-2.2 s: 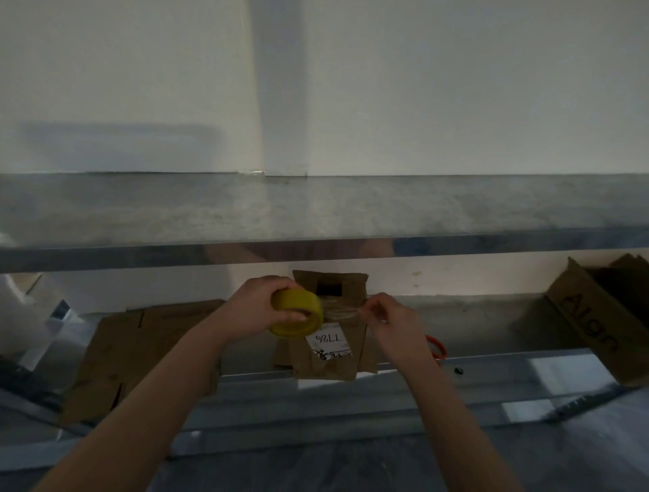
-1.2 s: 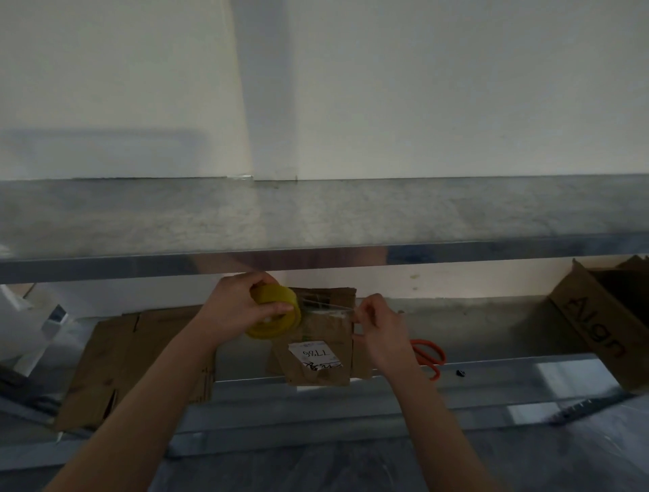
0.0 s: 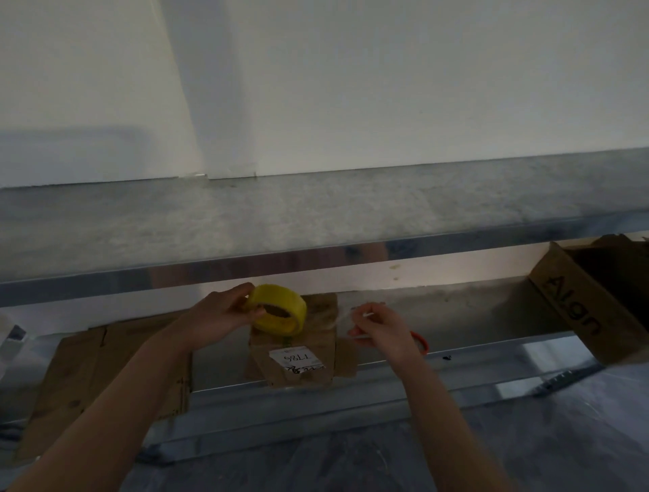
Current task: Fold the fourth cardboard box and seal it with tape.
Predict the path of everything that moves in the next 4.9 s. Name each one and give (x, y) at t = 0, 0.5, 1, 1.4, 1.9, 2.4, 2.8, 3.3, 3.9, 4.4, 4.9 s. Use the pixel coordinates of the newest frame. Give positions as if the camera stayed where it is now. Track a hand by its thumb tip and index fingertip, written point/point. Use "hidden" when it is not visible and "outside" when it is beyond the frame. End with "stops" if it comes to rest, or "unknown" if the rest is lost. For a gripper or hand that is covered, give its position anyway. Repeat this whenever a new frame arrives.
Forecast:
yellow tape roll: (276, 310) (262, 304) (261, 307) (265, 306) (249, 303) (211, 317) (230, 341) (215, 337) (224, 345) (206, 342) (196, 337)
orange-handled scissors: (415, 342) (415, 342) (415, 342) (415, 342) (415, 342) (415, 342) (415, 342) (415, 342) (393, 341) (388, 369) (287, 417)
left hand: (271, 305)/(266, 303) (249, 303)/(250, 305) (254, 302)/(252, 302) (260, 305)/(253, 304) (247, 310)/(237, 302) (214, 313)/(208, 305) (231, 334)/(225, 331) (217, 336)/(215, 323) (222, 341)/(214, 327) (207, 334)/(203, 322) (198, 327)/(197, 320)
right hand: (352, 315)/(351, 316) (345, 318)/(344, 319) (340, 328)/(345, 311) (309, 345)/(341, 295) (314, 333)/(329, 286) (315, 333)/(328, 287) (315, 336)/(325, 289) (309, 343)/(332, 289) (404, 346)/(401, 336) (395, 384)/(404, 375) (299, 436)/(312, 429)

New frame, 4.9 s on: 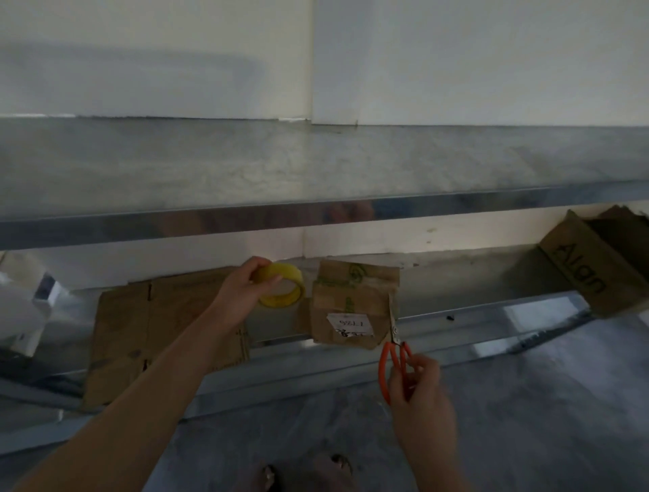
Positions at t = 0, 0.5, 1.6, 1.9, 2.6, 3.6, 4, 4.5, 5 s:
yellow tape roll: (279, 285) (281, 282) (265, 281) (268, 279) (269, 285) (259, 295) (257, 301) (266, 304) (268, 303)
orange-handled scissors: (396, 350) (400, 317) (315, 321) (316, 312) (325, 305) (321, 322) (314, 331) (430, 346) (397, 293)
left hand: (282, 275)/(277, 270) (284, 278)/(278, 272) (272, 276)/(267, 266) (273, 274)/(269, 266) (283, 291)/(273, 281) (262, 316)/(248, 307) (262, 328)/(248, 312) (273, 325)/(261, 316) (275, 324)/(265, 316)
right hand: (394, 370)/(407, 363) (398, 329)/(407, 318) (304, 315)/(307, 324) (316, 311)/(310, 320) (326, 302)/(322, 308) (317, 329)/(332, 317) (312, 334)/(327, 321) (427, 355)/(436, 338) (408, 299)/(416, 289)

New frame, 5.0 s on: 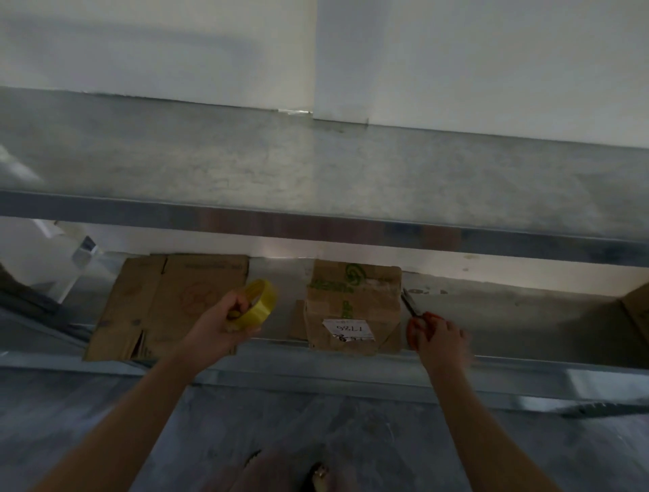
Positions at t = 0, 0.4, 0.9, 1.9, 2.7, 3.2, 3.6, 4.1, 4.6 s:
yellow tape roll: (251, 305) (244, 302) (207, 317) (233, 297) (241, 301) stops
orange-handled scissors: (418, 319) (423, 324) (430, 329) stops
left hand: (256, 328)/(242, 319) (245, 329)/(230, 315) (201, 352)/(191, 335) (237, 331)/(234, 310) (241, 322)/(245, 295) (301, 317)/(307, 288) (327, 302)/(309, 272) (328, 295)/(330, 270) (340, 331)/(334, 258)
right hand: (422, 331)/(435, 321) (418, 353)/(434, 337) (220, 348)/(250, 320) (274, 341)/(271, 343) (273, 342)/(286, 342) (379, 350)/(400, 330) (389, 303)/(395, 275) (369, 296)/(373, 270) (377, 309)/(380, 273)

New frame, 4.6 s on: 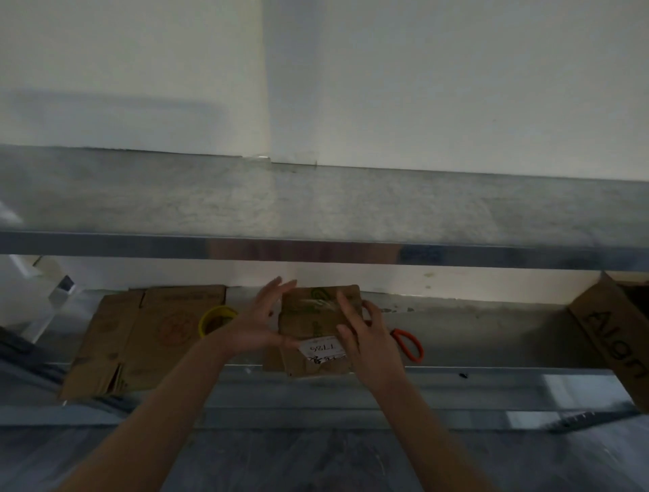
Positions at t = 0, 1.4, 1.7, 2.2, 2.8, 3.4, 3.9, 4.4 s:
yellow tape roll: (219, 326) (219, 326) (219, 326) (219, 326) (219, 326) (221, 328) (201, 344) (276, 342)
small cardboard box with white label: (319, 330) (278, 316) (293, 325) (325, 322) stops
left hand: (305, 346)/(299, 280) (260, 348)/(255, 316) (278, 347)/(274, 315) (312, 327)/(311, 293) (215, 350)/(215, 320) (210, 357)/(214, 353) (212, 350)/(223, 345) (293, 349)/(292, 323)
right hand: (338, 323)/(340, 291) (280, 345)/(290, 303) (299, 348)/(308, 310) (337, 323)/(343, 291) (244, 379)/(245, 340) (244, 361)/(247, 361) (257, 353)/(261, 345) (344, 338)/(343, 338)

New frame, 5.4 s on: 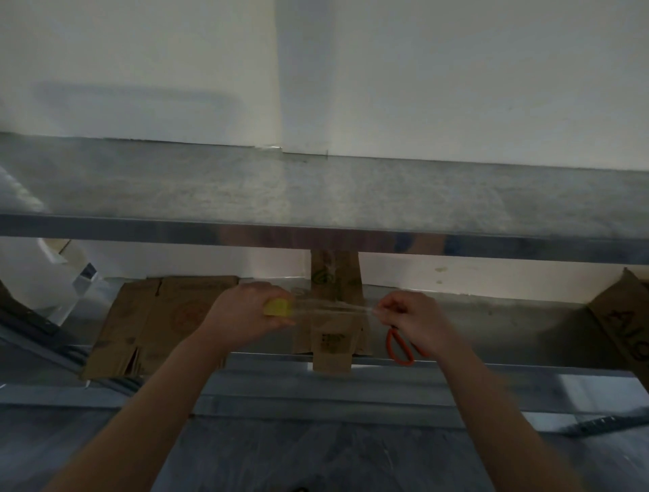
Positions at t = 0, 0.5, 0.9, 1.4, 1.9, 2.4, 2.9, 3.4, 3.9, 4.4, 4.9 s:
yellow tape roll: (272, 307) (278, 312) (289, 317) (284, 324) (264, 317) (270, 319) (276, 322) (265, 318) (252, 324) stops
orange-handled scissors: (399, 343) (399, 343) (399, 343) (399, 343) (399, 343) (399, 343) (398, 332) (406, 348) (296, 395) (285, 374) (288, 370)
left hand: (299, 321)/(293, 298) (301, 324)/(297, 306) (311, 325)/(312, 275) (310, 329)/(314, 281) (288, 314)/(290, 303) (288, 326)/(286, 306) (288, 324)/(288, 301) (279, 324)/(283, 302) (271, 320)/(277, 308) stops
right hand: (372, 309)/(372, 310) (371, 308)/(372, 306) (365, 313)/(371, 309) (353, 311)/(354, 285) (343, 318)/(347, 291) (347, 319)/(351, 294) (402, 341)/(415, 332) (410, 362)/(422, 354) (285, 416)/(293, 404) (278, 379)/(281, 380) (286, 371)/(285, 379)

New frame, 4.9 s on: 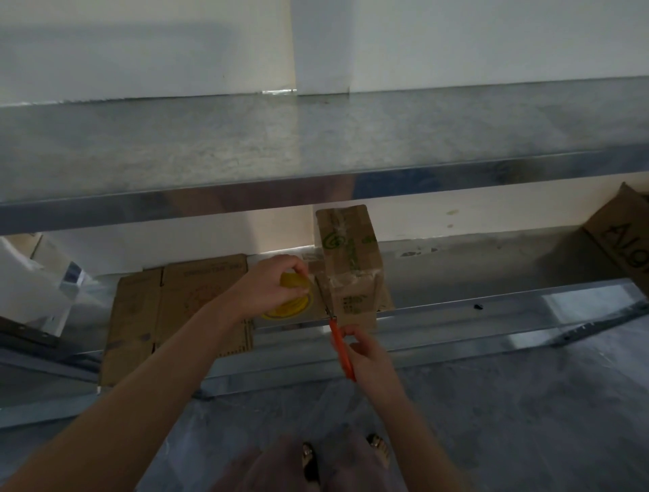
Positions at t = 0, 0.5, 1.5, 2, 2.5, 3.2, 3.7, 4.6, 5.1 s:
yellow tape roll: (286, 294) (283, 293) (283, 295) (294, 304) (301, 313) (256, 328) (238, 310) (250, 297) (259, 297)
orange-handled scissors: (337, 333) (335, 323) (359, 331) (447, 296) (423, 276) (422, 282) (422, 282) (422, 282) hidden
left hand: (309, 286)/(311, 273) (304, 287)/(306, 277) (304, 282)/(304, 273) (304, 293)/(303, 283) (310, 311)/(307, 296) (280, 332)/(280, 318) (272, 333)/(265, 294) (277, 320)/(267, 299) (355, 297)/(334, 262)
right hand: (332, 334)/(332, 342) (332, 321)/(337, 324) (351, 334)/(363, 320) (438, 298)/(456, 298) (426, 293)/(432, 273) (284, 327)/(287, 315) (284, 333)/(285, 338) (292, 321)/(304, 306) (406, 285)/(406, 253)

